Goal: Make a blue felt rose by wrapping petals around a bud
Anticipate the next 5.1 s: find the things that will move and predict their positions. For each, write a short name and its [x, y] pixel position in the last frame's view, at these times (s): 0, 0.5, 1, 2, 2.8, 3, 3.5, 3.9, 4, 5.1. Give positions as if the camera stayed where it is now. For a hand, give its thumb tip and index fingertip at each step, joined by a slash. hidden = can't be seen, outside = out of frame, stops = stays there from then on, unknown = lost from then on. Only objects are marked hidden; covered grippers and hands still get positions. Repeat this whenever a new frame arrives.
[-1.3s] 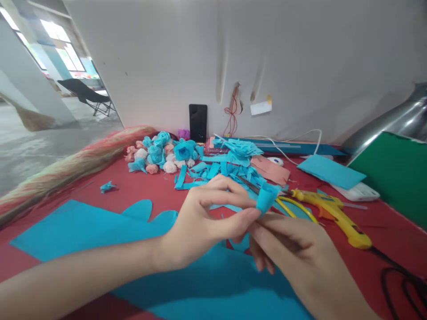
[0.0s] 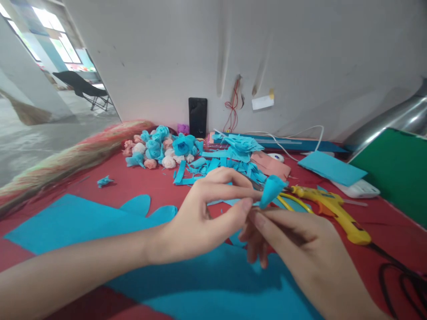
blue rose bud on wire stem: [271, 190] [276, 202] [276, 231] [255, 219] [267, 213] [268, 204] [268, 211] [262, 200] [261, 198] [257, 200]
left hand: [256, 202]/[271, 211] [268, 214]/[269, 211] [263, 215]/[272, 215] [275, 233]/[277, 230] [221, 158]/[230, 145] [246, 202]/[266, 201] [264, 228]/[269, 230] [262, 227]/[264, 221] [262, 224]/[259, 225] [256, 218]/[263, 220]
right hand: [252, 214]/[247, 247] [260, 212]/[255, 236] [259, 216]/[241, 216] [252, 211]/[237, 216] [243, 212]/[230, 212] [242, 212]/[239, 232] [245, 217]/[245, 244] [243, 215]/[241, 233] [243, 215]/[240, 233] [239, 214]/[237, 229]

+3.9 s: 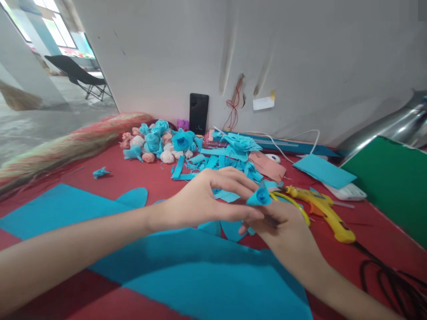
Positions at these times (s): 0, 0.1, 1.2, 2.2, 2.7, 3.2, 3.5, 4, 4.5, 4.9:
blue rose bud on wire stem: [260, 196] [259, 195] [254, 196] [266, 183] [267, 176] [260, 190] [254, 187] hidden hidden hidden
left hand: [259, 221]/[260, 216] [259, 218]/[256, 219] [253, 213]/[259, 215] [250, 195]/[252, 213] unknown
right hand: [241, 210]/[238, 227] [241, 210]/[237, 227] [237, 209]/[234, 224] [246, 194]/[238, 197] [253, 188]/[244, 192] [249, 190]/[244, 192] [244, 191]/[241, 192] [234, 216]/[241, 226] [236, 221]/[239, 236] [238, 217]/[239, 231]

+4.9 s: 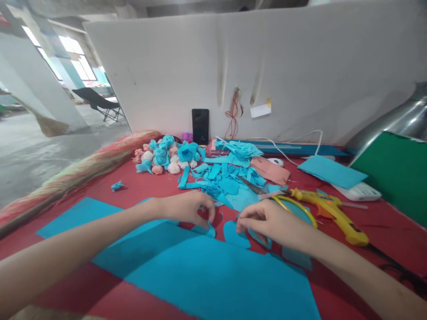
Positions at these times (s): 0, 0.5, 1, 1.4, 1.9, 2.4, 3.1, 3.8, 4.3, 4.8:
blue rose bud on wire stem: hidden hidden [242, 178] [240, 178] [249, 174] [248, 176] [252, 185] [251, 185] [250, 184] [250, 191]
blue felt petal: [205, 229] [221, 210] [226, 183] [229, 186] [233, 178] [238, 184] [242, 189] [241, 190] [241, 190] [247, 198]
left hand: [210, 232]/[212, 227] [217, 207]/[216, 205] [233, 173]/[232, 174] [232, 180]/[235, 182] [241, 191]/[236, 206] [241, 192]/[229, 218] [244, 196]/[242, 227] [251, 205]/[242, 222] [250, 204]/[235, 229] [250, 212]/[236, 237]
right hand: [238, 220]/[240, 234] [240, 207]/[238, 220] [246, 196]/[236, 206] [242, 210]/[236, 222] [245, 208]/[236, 224] [242, 216]/[228, 225] [241, 217]/[223, 228] [237, 216]/[224, 234] [240, 221]/[225, 232] [241, 216]/[234, 241]

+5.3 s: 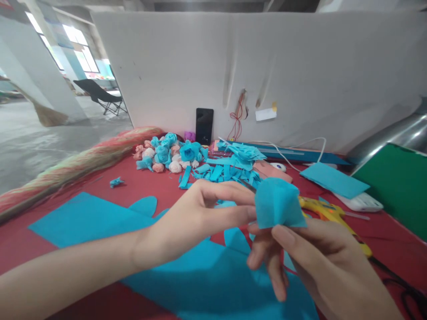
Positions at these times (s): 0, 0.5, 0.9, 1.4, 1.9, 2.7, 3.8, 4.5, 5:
blue rose bud on wire stem: [276, 197] [278, 203] [278, 203] [280, 207] [292, 219] [276, 204] [276, 207] [288, 232] [293, 238]
blue felt petal: [279, 209] [284, 212] [281, 212] [285, 215] [294, 231] [282, 217] [278, 221] [292, 241] [297, 242]
left hand: [261, 213]/[267, 235] [266, 227]/[278, 228] [267, 220]/[269, 231] [269, 225]/[279, 232] [272, 243]/[293, 239] [267, 219]/[268, 242] [266, 213]/[262, 231] [271, 242]/[278, 245] [277, 254]/[287, 252]
right hand: [266, 228]/[256, 252] [262, 227]/[251, 272] [263, 221]/[241, 256] [258, 232]/[244, 261] [266, 243]/[243, 266] [249, 239]/[243, 253] [339, 221]/[337, 221] [303, 224]/[294, 213] [281, 231]/[277, 226]

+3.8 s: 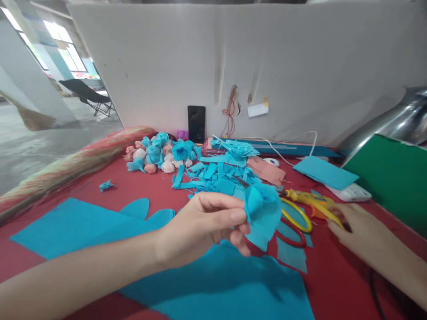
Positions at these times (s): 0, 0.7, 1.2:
blue rose bud on wire stem: [262, 204] [277, 229] [281, 235]
blue felt petal: [264, 220] [280, 238] [284, 239]
left hand: [252, 212]/[248, 230] [259, 240]/[266, 243] [264, 252]/[273, 251]
right hand: [331, 212]/[328, 213] [291, 220]/[284, 208] [268, 228]/[266, 223]

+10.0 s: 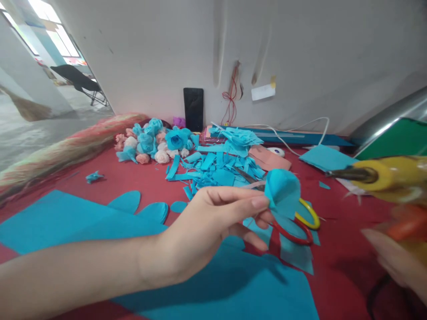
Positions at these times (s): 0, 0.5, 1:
blue rose bud on wire stem: [280, 190] [268, 167] [254, 141]
blue felt petal: [284, 199] [272, 175] [259, 149]
left hand: [268, 200]/[274, 225] [222, 155]/[223, 156] [238, 152]/[242, 163]

